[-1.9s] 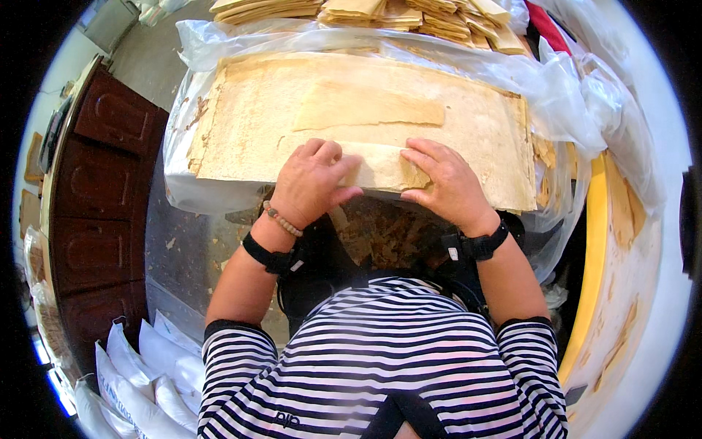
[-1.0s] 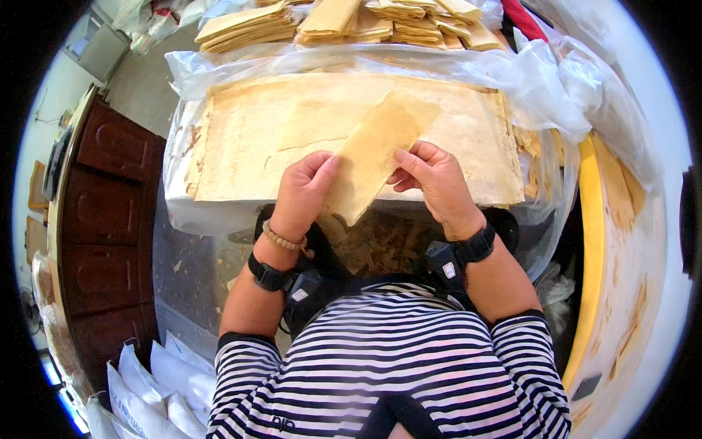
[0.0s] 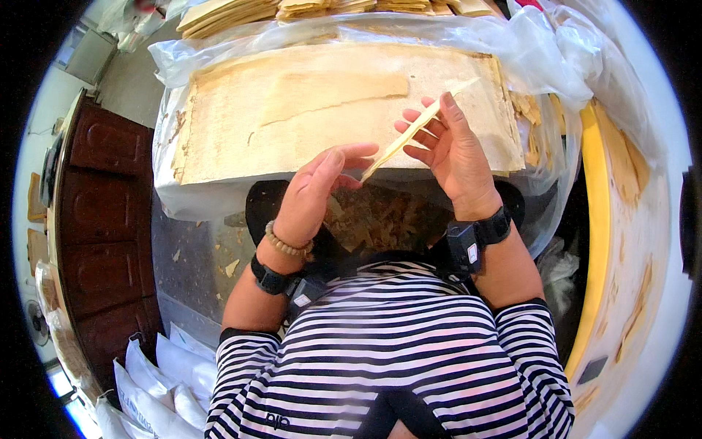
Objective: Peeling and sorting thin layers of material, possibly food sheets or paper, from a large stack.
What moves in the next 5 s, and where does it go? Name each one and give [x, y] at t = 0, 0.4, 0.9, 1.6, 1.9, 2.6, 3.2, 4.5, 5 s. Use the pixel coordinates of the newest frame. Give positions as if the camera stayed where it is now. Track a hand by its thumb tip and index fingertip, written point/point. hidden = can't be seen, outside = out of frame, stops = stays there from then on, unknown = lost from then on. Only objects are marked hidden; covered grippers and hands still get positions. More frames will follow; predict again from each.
small pale yellow sheet strip: [417, 126] [394, 149] [402, 136] [385, 147] [371, 150] [322, 167] [326, 129] stops
ragged pale sheet strip: hidden hidden hidden hidden [384, 169] [441, 161] [462, 152] hidden hidden
large yellow rectangular sheet: [342, 112] [342, 112] [342, 112] [342, 112] [342, 112] [342, 112] [342, 112] [347, 111] [320, 117]
left hand: [343, 152]/[370, 147] [358, 173]/[367, 158] [376, 179]/[382, 154] [367, 183]/[371, 160] [362, 177]/[355, 167] [315, 164]/[325, 160] [340, 152]/[355, 153] [185, 174]/[193, 176] [195, 180]/[201, 180]
right hand: [447, 96]/[419, 101] [443, 102]/[422, 116] [417, 108]/[409, 95] [385, 147]/[392, 114] [368, 175]/[373, 135] [449, 137]/[435, 136] [492, 144]/[484, 132] [503, 178]/[483, 187] [462, 167]/[434, 173]

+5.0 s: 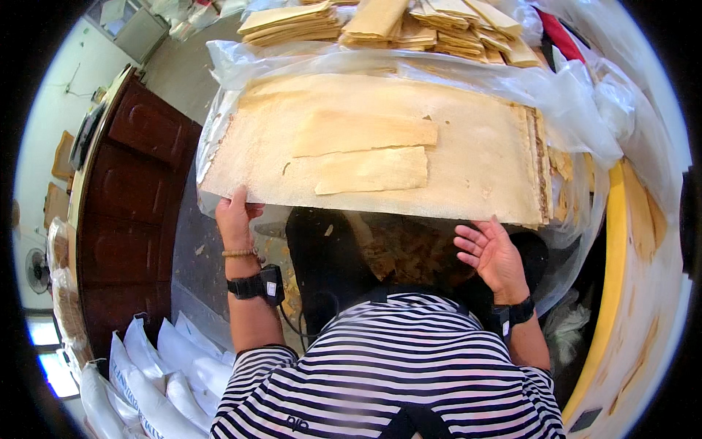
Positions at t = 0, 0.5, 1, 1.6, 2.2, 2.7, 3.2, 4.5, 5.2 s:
large yellow rectangular sheet: [371, 148] [382, 143] [340, 134] [339, 134] [424, 170] [432, 160] [431, 145] [421, 165] [426, 162]
left hand: [241, 185]/[246, 186] [261, 182]/[267, 186] [284, 180]/[292, 182] [291, 177]/[293, 173] [318, 180]/[330, 160] [354, 206]/[387, 183] [381, 156]/[363, 137] [371, 173]/[375, 167] [441, 192]/[442, 147]
right hand: [497, 216]/[470, 218] [536, 185]/[524, 190] [361, 160]/[342, 120] [317, 191]/[305, 162] [477, 207]/[469, 200] [487, 204]/[479, 197] [480, 160]/[489, 166] [487, 151]/[490, 160] [477, 147]/[491, 146]

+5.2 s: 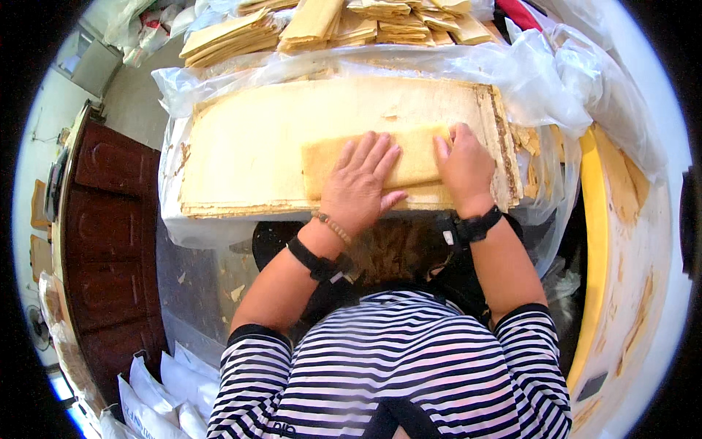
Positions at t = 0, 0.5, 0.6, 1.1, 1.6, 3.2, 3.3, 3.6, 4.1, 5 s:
large yellow rectangular sheet: [382, 160] [378, 161] [373, 161] outside [297, 21] stops
large yellow rectangular sheet: [329, 115] [329, 115] [329, 115] [329, 115] [329, 115] [376, 103] [372, 101] [349, 90] [350, 134] [332, 139]
left hand: [400, 189]/[395, 143] [368, 188]/[369, 149] [362, 182]/[374, 155] [286, 12]/[281, 6] [432, 180]/[439, 153] [379, 102]/[380, 91] [375, 101]/[375, 90] [359, 112]/[358, 100] [428, 258]/[434, 244] [329, 207]/[323, 194]
right hand: [433, 137]/[448, 133] [402, 166]/[403, 132] [412, 161]/[412, 128] [525, 147]/[522, 126] [550, 157]/[532, 147] [413, 153]/[409, 145] [409, 148]/[403, 142] [382, 124]/[385, 117] [392, 189]/[388, 181] [372, 198]/[379, 178]

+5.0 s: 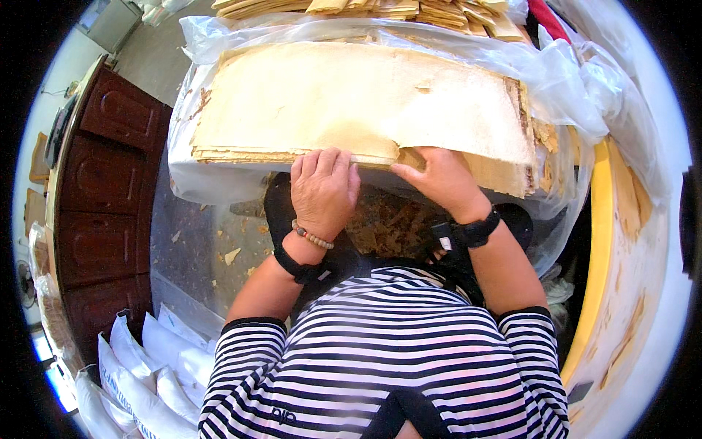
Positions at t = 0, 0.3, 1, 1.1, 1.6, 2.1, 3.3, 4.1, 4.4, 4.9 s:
large yellow rectangular sheet: [362, 101] [363, 101] [351, 98] [351, 96] [346, 67] [345, 47] [408, 66] [418, 113] [426, 114] [428, 122]
left hand: [352, 165]/[348, 151] [352, 171]/[356, 152] [344, 173]/[351, 152] [352, 173]/[349, 154] [340, 132]/[321, 114] [351, 94]/[336, 71] [289, 101]/[282, 87] [353, 162]/[372, 140] [338, 151]/[353, 139] [340, 154]/[358, 128]
right hand: [397, 162]/[405, 145] [388, 158]/[391, 149] [413, 129]/[399, 137] [427, 121]/[410, 128] [406, 23]/[396, 24] [459, 13]/[443, 8] [539, 57]/[516, 50] [508, 161]/[490, 174] [562, 190]/[551, 177] [570, 230]/[561, 221]

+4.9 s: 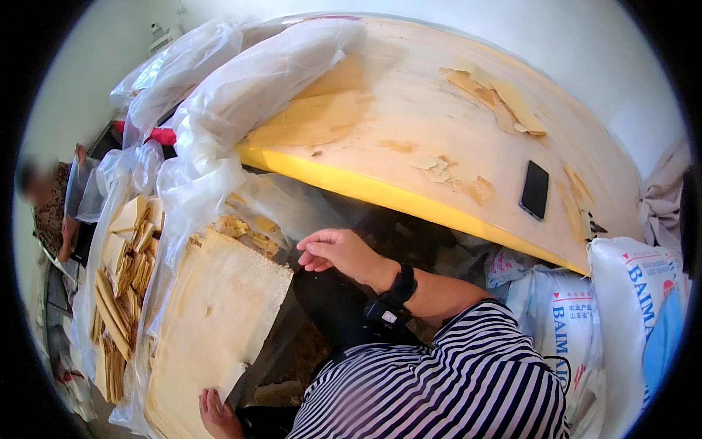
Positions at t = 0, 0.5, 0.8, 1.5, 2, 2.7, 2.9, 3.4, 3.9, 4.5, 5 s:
torn tan sheet piece: [313, 119] [313, 119] [313, 119] [308, 115] [343, 97] [433, 93] [439, 91] [427, 106] [390, 147] [355, 185] [322, 176]
left hand: [224, 401]/[208, 386] [217, 397]/[210, 386] [218, 399]/[209, 387] [222, 402]/[212, 390] [221, 401]/[210, 389] [222, 403]/[209, 387] [222, 402]/[208, 386] [223, 403]/[208, 386] [223, 404]/[205, 386] [317, 265]/[326, 250] [265, 177]/[272, 172]
right hand: [309, 242]/[301, 247] [347, 200]/[334, 201] [367, 100]/[366, 109] [308, 111]/[307, 111] [372, 77]/[372, 80] [458, 62]/[458, 68] [455, 52]/[462, 57] [458, 74]/[454, 75] [445, 112]/[445, 126] [427, 194]/[422, 184] [375, 157]/[361, 145]

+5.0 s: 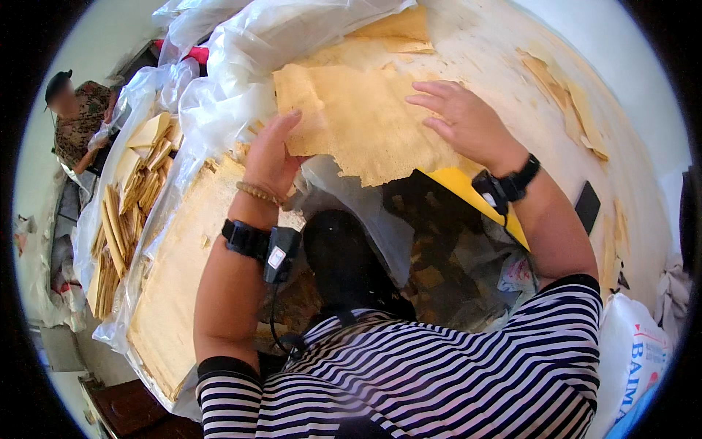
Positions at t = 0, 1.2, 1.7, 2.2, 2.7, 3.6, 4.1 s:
large yellow rectangular sheet: [181, 274] [181, 274] [181, 274] [181, 274] [178, 325] [186, 313] [179, 322]
torn tan sheet piece: [362, 123] [343, 79] [186, 284] [189, 292] [198, 283] [205, 292] hidden
ragged tan sheet layer: hidden [414, 126] [375, 156] stops
left hand: [295, 111]/[307, 107] [323, 134]/[319, 127] [192, 313]/[195, 302] [176, 320]/[170, 310] [184, 308]/[161, 288] [183, 383]/[183, 383] [188, 380]/[184, 375]
right hand: [429, 118]/[416, 100] [412, 121]/[404, 103] [457, 106]/[448, 91] [303, 271]/[307, 270] [282, 226]/[282, 230] [263, 228]/[260, 220] [212, 326]/[193, 324]

